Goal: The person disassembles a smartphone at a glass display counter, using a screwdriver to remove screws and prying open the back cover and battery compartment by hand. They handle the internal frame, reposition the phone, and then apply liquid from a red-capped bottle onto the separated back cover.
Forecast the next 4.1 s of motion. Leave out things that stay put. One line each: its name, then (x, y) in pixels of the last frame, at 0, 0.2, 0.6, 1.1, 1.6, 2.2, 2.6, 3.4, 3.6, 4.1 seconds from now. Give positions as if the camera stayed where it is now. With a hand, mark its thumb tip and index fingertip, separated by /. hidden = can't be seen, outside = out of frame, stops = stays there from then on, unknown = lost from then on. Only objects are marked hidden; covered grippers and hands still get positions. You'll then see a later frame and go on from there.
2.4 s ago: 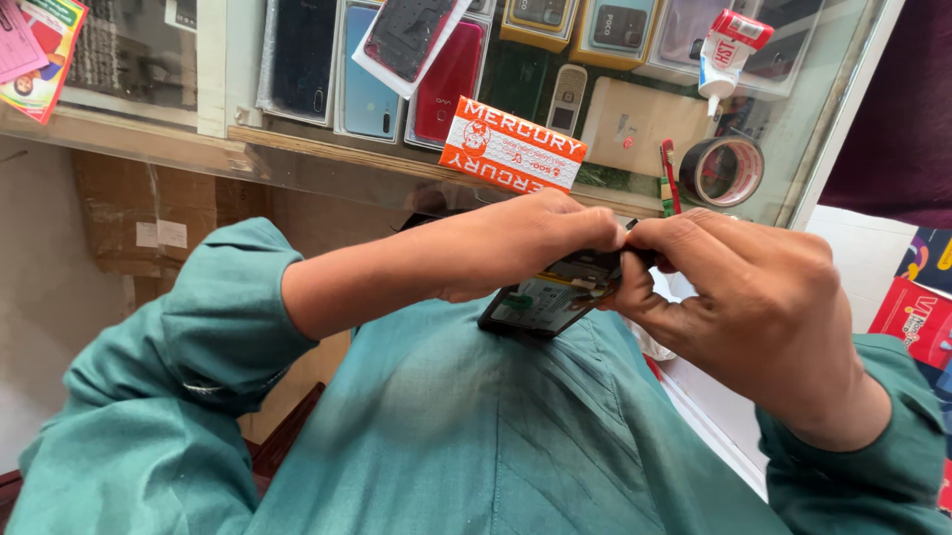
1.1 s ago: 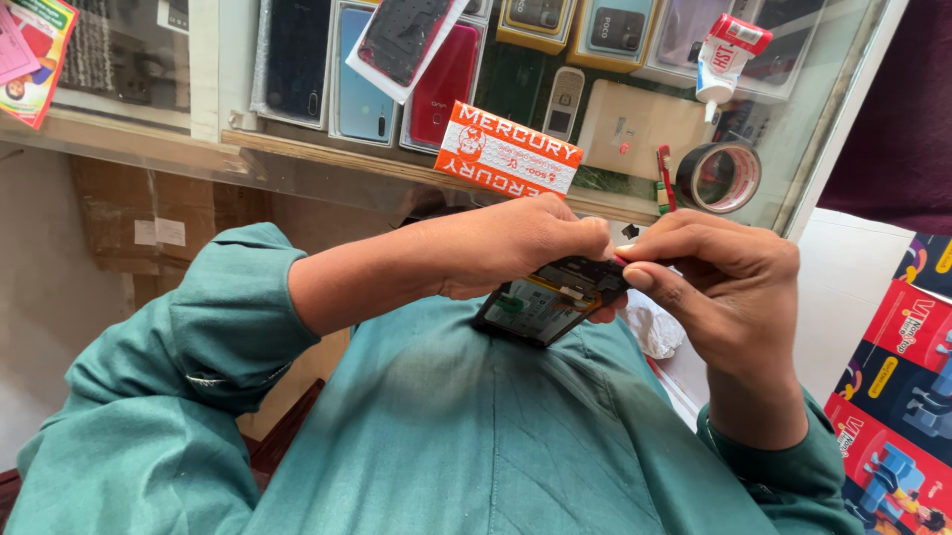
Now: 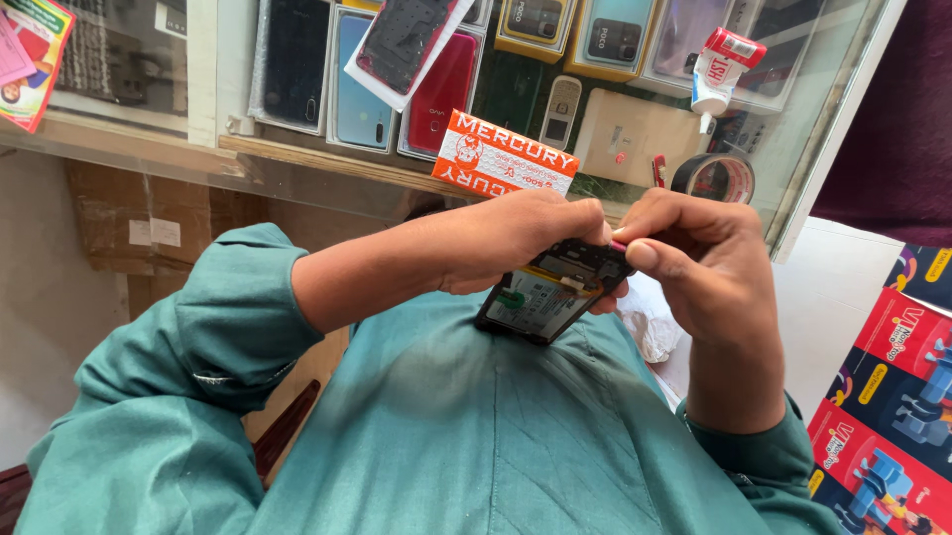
opened smartphone with exposed battery: (553, 290) (551, 297) (548, 284) (552, 273) (553, 279) (562, 284) (557, 301) (562, 379) (550, 386) (550, 347)
left hand: (605, 224)/(616, 277) (603, 228)/(615, 280) (590, 208)/(608, 262) (584, 182)/(624, 252) (582, 183)/(611, 232) (587, 235)/(591, 237) (588, 261)/(586, 262) (542, 391)/(567, 358) (525, 385)/(555, 365) (545, 344)/(555, 338)
right hand: (632, 247)/(625, 237) (625, 249)/(622, 246) (640, 231)/(624, 219) (625, 221)/(624, 212) (610, 223)/(612, 218) (617, 227)/(622, 232) (601, 254)/(617, 251) (571, 392)/(596, 347) (557, 395)/(584, 361) (551, 353)/(584, 329)

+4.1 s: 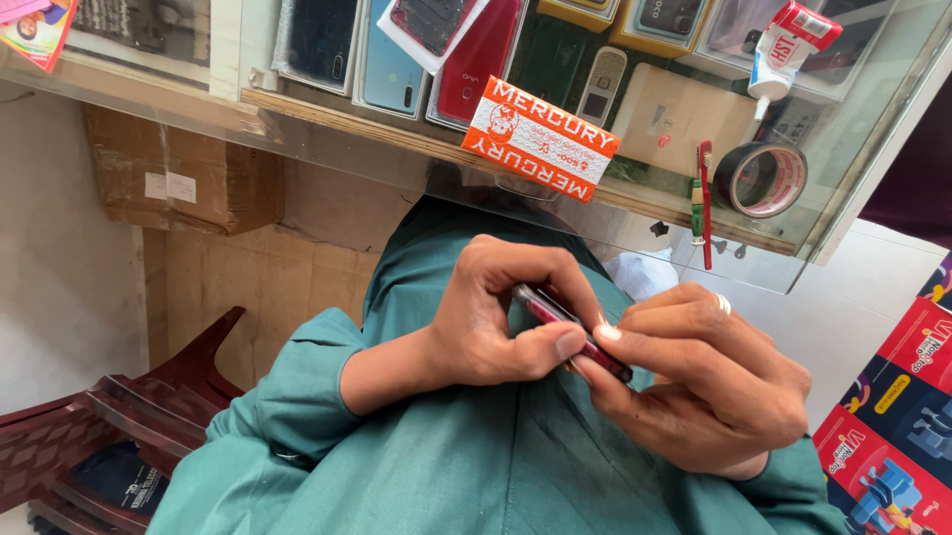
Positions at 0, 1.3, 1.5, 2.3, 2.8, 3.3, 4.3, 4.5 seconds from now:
opened smartphone with exposed battery: (577, 336) (592, 279) (593, 284) (597, 285) (594, 285) (594, 288) (580, 289) (578, 290)
left hand: (571, 332)/(582, 327) (620, 233)/(608, 253) (629, 236)/(616, 255) (649, 224)/(654, 237) (652, 231)/(660, 239) (650, 235)/(656, 242) (643, 229)/(646, 256) (640, 225)/(644, 258)
right hand: (577, 343)/(616, 320) (628, 265)/(648, 252) (632, 261)/(651, 253) (649, 253)/(682, 260) (652, 249)/(672, 253) (666, 260)/(676, 247) (651, 242)/(669, 244) (649, 239)/(663, 238)

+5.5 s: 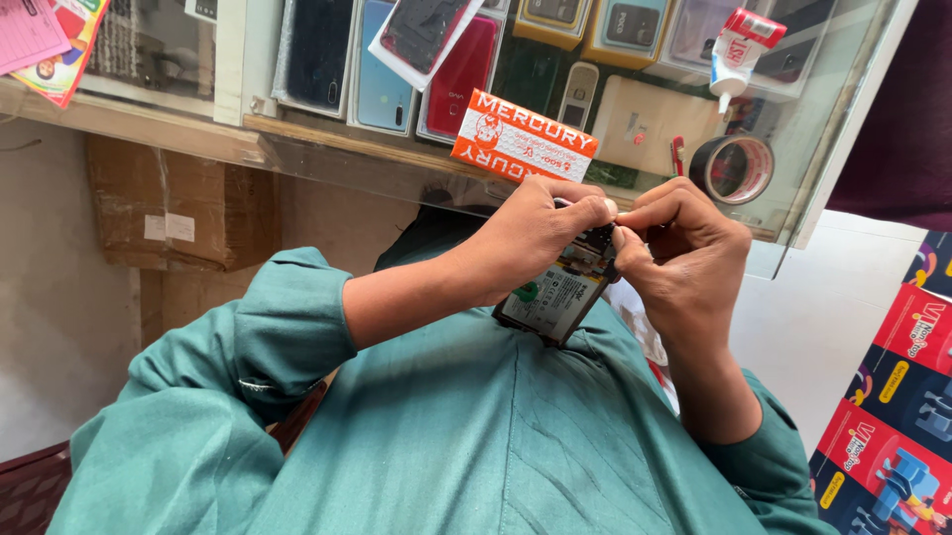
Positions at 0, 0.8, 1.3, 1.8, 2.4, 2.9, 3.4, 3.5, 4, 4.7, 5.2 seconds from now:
opened smartphone with exposed battery: (559, 279) (551, 267) (554, 247) (553, 238) (556, 216) (582, 192) (573, 141) (574, 134) (573, 107) (591, 126) (609, 119)
left hand: (610, 205)/(625, 231) (588, 188)/(603, 212) (581, 165)/(598, 188) (577, 148)/(593, 171) (544, 105)/(599, 147) (542, 87)/(645, 143) (508, 38)/(630, 66) (504, 31)/(625, 55) (482, 39)/(585, 26) (485, 62)/(577, 60) (513, 39)/(580, 67)
right hand: (617, 232)/(621, 225) (596, 207)/(608, 213) (594, 185)/(605, 187) (596, 169)/(596, 159) (595, 140)/(604, 142) (659, 100)/(639, 101) (630, 175)/(625, 144) (621, 175)/(623, 139) (569, 208)/(632, 96) (620, 195)/(631, 193) (638, 177)/(680, 168)

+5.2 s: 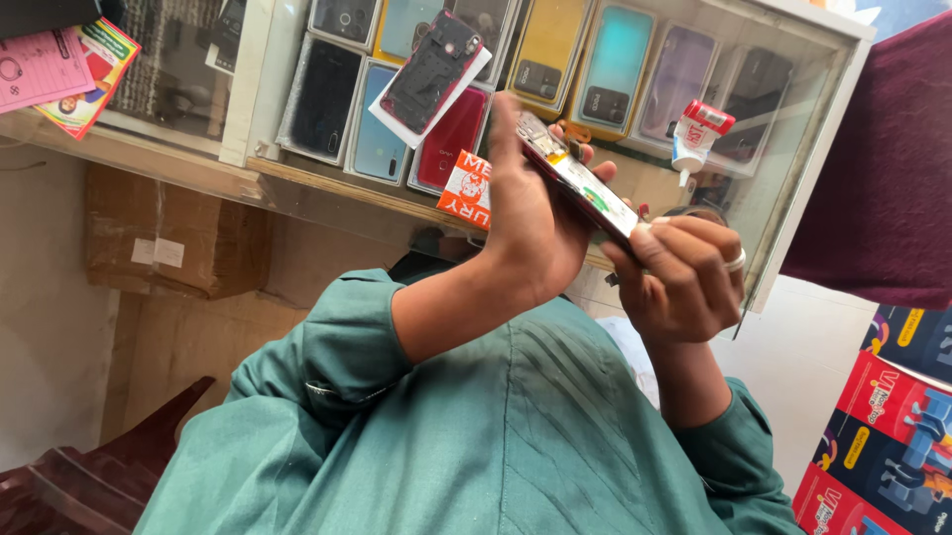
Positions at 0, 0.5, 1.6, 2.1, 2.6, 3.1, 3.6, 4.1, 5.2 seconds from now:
opened smartphone with exposed battery: (580, 186) (597, 192) (582, 239) (573, 244) (509, 215) (508, 212) (507, 200) (496, 205) (496, 205)
red and white glue tube: (696, 138) (696, 138) (696, 138) (696, 138) (696, 138) (696, 138) (696, 138) (688, 127) (607, 172)
left hand: (498, 112)/(558, 137) (540, 118)/(580, 151) (539, 160)/(625, 181) (530, 175)/(608, 189) (439, 187)/(524, 171) (377, 181)/(445, 143) (442, 125)/(448, 116) (473, 100)/(483, 97) (553, 186)/(549, 192)
right hand: (604, 238)/(641, 234) (627, 235)/(668, 232) (627, 188)/(643, 159) (614, 202)/(624, 172) (507, 300)/(559, 205) (528, 269)/(546, 176) (540, 227)/(566, 166) (634, 131)/(720, 106) (606, 144)/(556, 151)

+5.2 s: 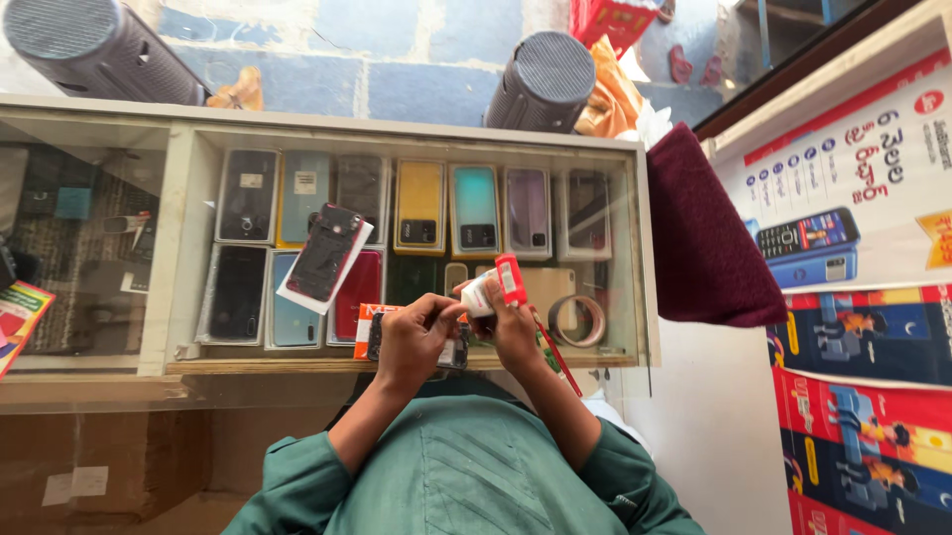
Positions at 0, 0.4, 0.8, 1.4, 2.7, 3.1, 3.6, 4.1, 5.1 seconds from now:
red and white glue tube: (492, 288) (558, 259) (557, 274) (551, 275) (477, 324) (477, 337) (478, 349) (477, 352) (501, 316)
black and red phone back cover: (324, 254) (324, 254) (324, 254) (328, 237) (439, 367) (441, 376) (435, 387) (441, 378) (449, 362)
left hand: (461, 306)/(460, 312) (441, 279)/(431, 274) (451, 253)/(429, 229) (376, 229)/(328, 190) (388, 324)/(456, 280) (394, 333)/(466, 294) (384, 347)/(456, 286) (394, 343)/(468, 297) (405, 336)/(474, 312)
right hand: (489, 265)/(453, 279) (555, 231)/(517, 235) (564, 249)/(523, 251) (558, 251)/(516, 253) (495, 296)/(470, 298) (481, 306)/(463, 316) (480, 316)/(464, 311) (473, 320)/(461, 320) (502, 293)/(506, 290)

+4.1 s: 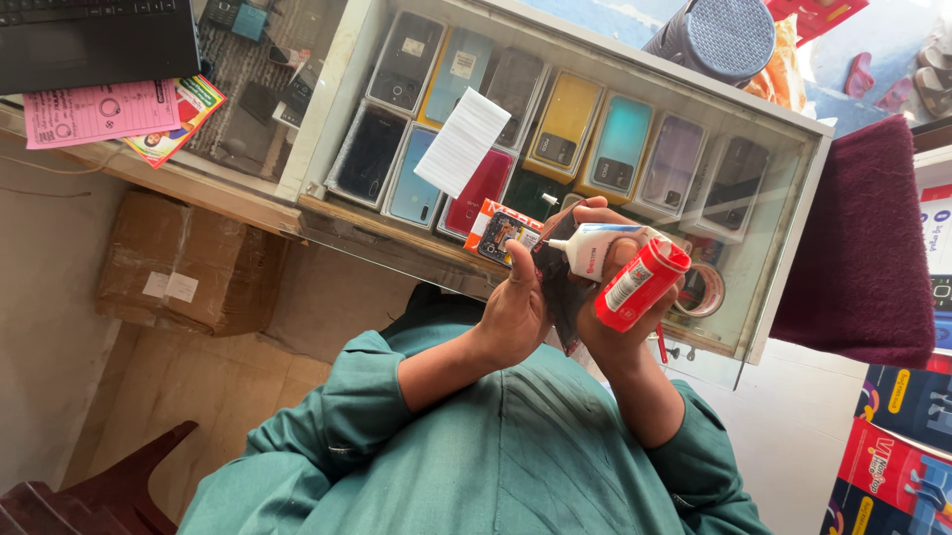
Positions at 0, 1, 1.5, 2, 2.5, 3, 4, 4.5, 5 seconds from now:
red and white glue tube: (619, 263) (626, 250) (627, 246) (630, 242) (629, 243) (636, 239) (655, 236) (646, 244) (644, 240)
left hand: (511, 241)/(591, 224) (516, 241)/(582, 246) (511, 235)/(587, 250) (524, 247)/(583, 252) (513, 237)/(590, 242) (506, 236)/(596, 249) (507, 235)/(597, 249) (508, 236)/(593, 247) (507, 234)/(592, 216)
right hand: (607, 240)/(591, 238) (626, 233)/(628, 232) (609, 240)/(631, 223) (611, 241)/(638, 227) (612, 238)/(631, 218) (595, 238)/(628, 229) (600, 234)/(658, 213) (592, 249)/(656, 229) (588, 244)/(632, 235)

